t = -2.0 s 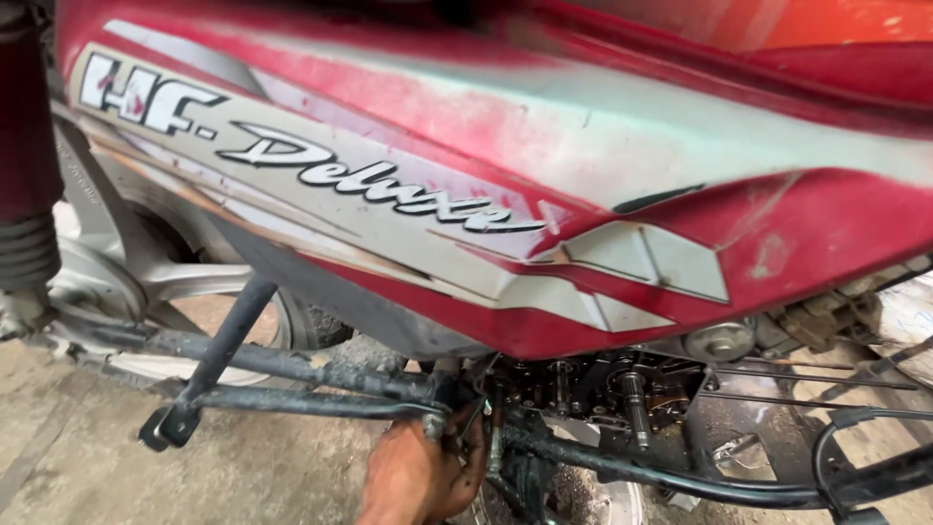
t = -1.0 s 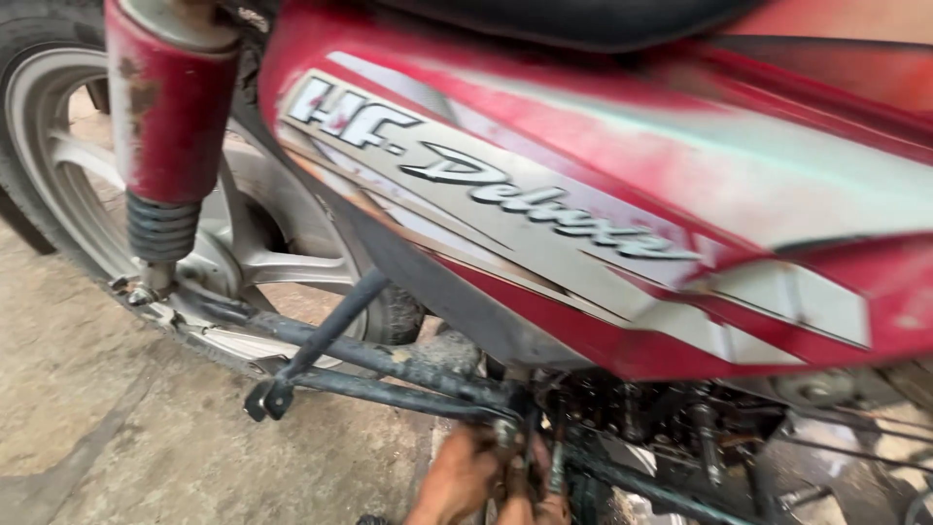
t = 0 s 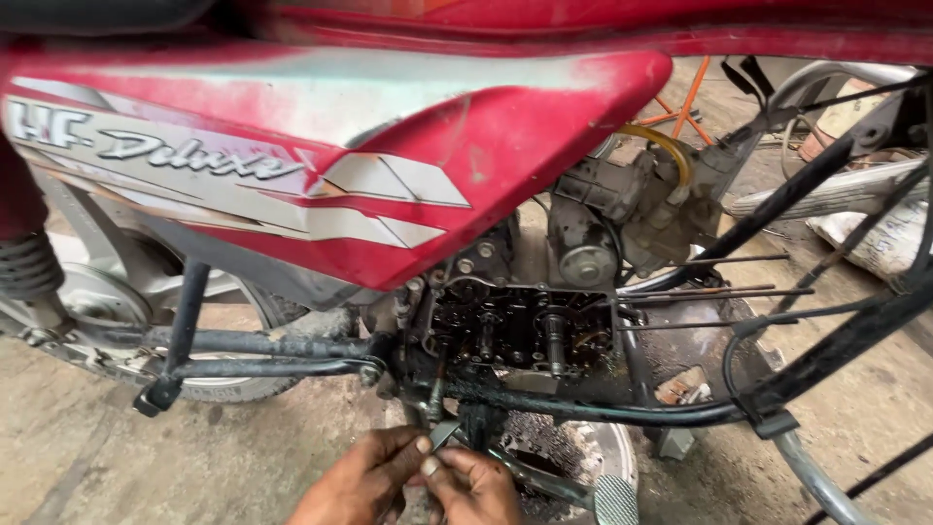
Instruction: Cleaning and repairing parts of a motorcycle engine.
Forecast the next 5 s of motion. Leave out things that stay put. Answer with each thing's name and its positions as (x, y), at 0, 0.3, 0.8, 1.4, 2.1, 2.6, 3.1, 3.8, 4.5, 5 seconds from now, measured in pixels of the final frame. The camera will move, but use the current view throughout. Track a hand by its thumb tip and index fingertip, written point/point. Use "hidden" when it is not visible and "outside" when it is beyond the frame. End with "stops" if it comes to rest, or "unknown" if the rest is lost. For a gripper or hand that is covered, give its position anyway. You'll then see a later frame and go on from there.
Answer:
flat metal scraper blade: (442, 435) (426, 383) (425, 358) (423, 354) (424, 349) (419, 351) (426, 346) (427, 338) (428, 331) (427, 330)
left hand: (427, 442)/(434, 456) (420, 398)/(423, 399) (414, 379)/(421, 376) (415, 370)/(426, 385) (418, 370)/(437, 381) (412, 371)/(424, 380) (415, 362)/(427, 374) (417, 357)/(422, 359) (418, 349)/(435, 351) (419, 352)/(434, 351)
right hand: (429, 468)/(416, 461) (435, 384)/(442, 381) (427, 359)/(432, 364) (426, 356)/(430, 358) (425, 356)/(428, 354) (428, 359)/(430, 358) (432, 352)/(435, 346) (429, 348)/(437, 339) (430, 340)/(436, 332) (431, 336)/(435, 328)

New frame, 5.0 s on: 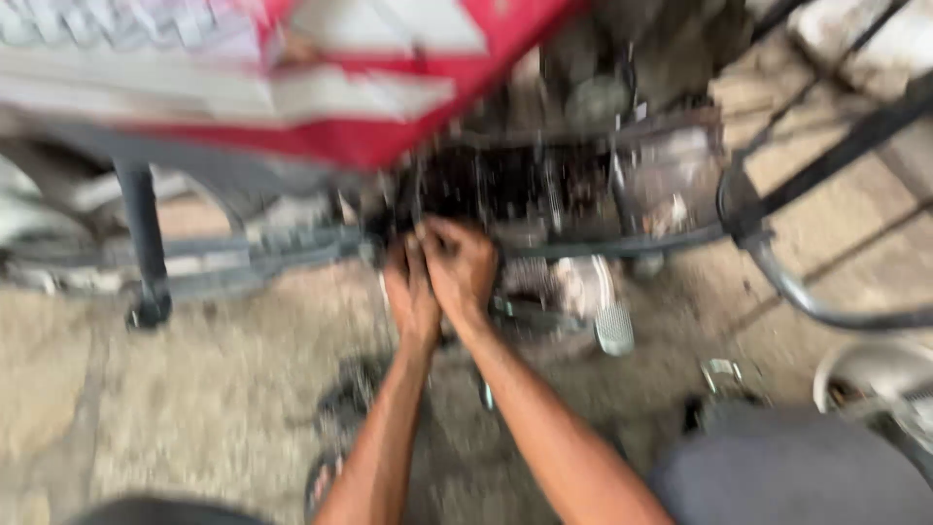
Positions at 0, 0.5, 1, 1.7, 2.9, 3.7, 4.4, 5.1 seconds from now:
left hand: (410, 243)/(425, 239) (407, 241)/(423, 239) (408, 242)/(411, 242) (408, 242)/(410, 244) (408, 232)/(411, 234) (400, 240)/(403, 249) (405, 241)/(414, 243) (406, 240)/(414, 237)

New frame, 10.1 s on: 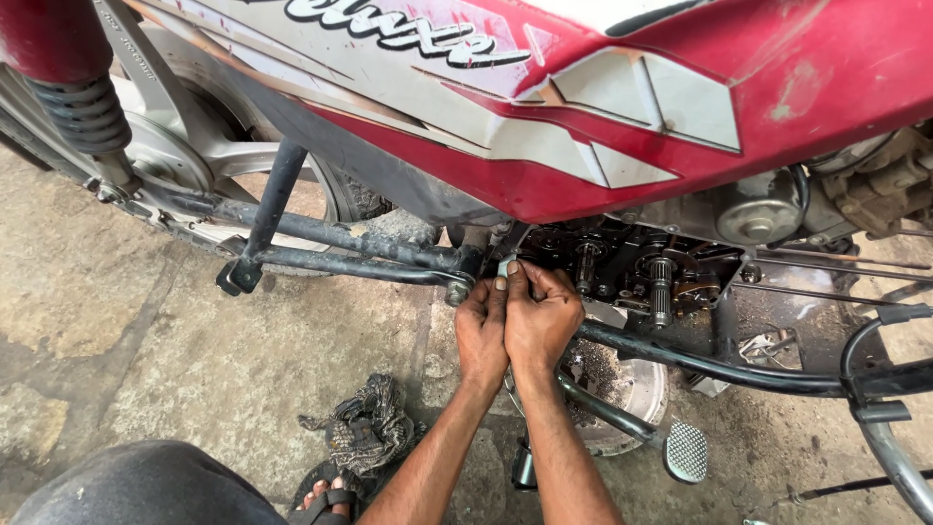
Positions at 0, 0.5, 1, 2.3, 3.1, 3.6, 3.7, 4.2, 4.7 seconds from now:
left hand: (499, 281)/(515, 289) (493, 285)/(505, 295) (494, 290)/(497, 300) (492, 280)/(489, 284) (493, 278)/(489, 289) (492, 277)/(490, 274) (494, 278)/(491, 278) (492, 280)/(497, 295) (489, 284)/(489, 289)
right hand: (513, 267)/(518, 261) (517, 272)/(516, 264) (526, 274)/(538, 271) (506, 275)/(505, 281) (505, 277)/(502, 283) stops

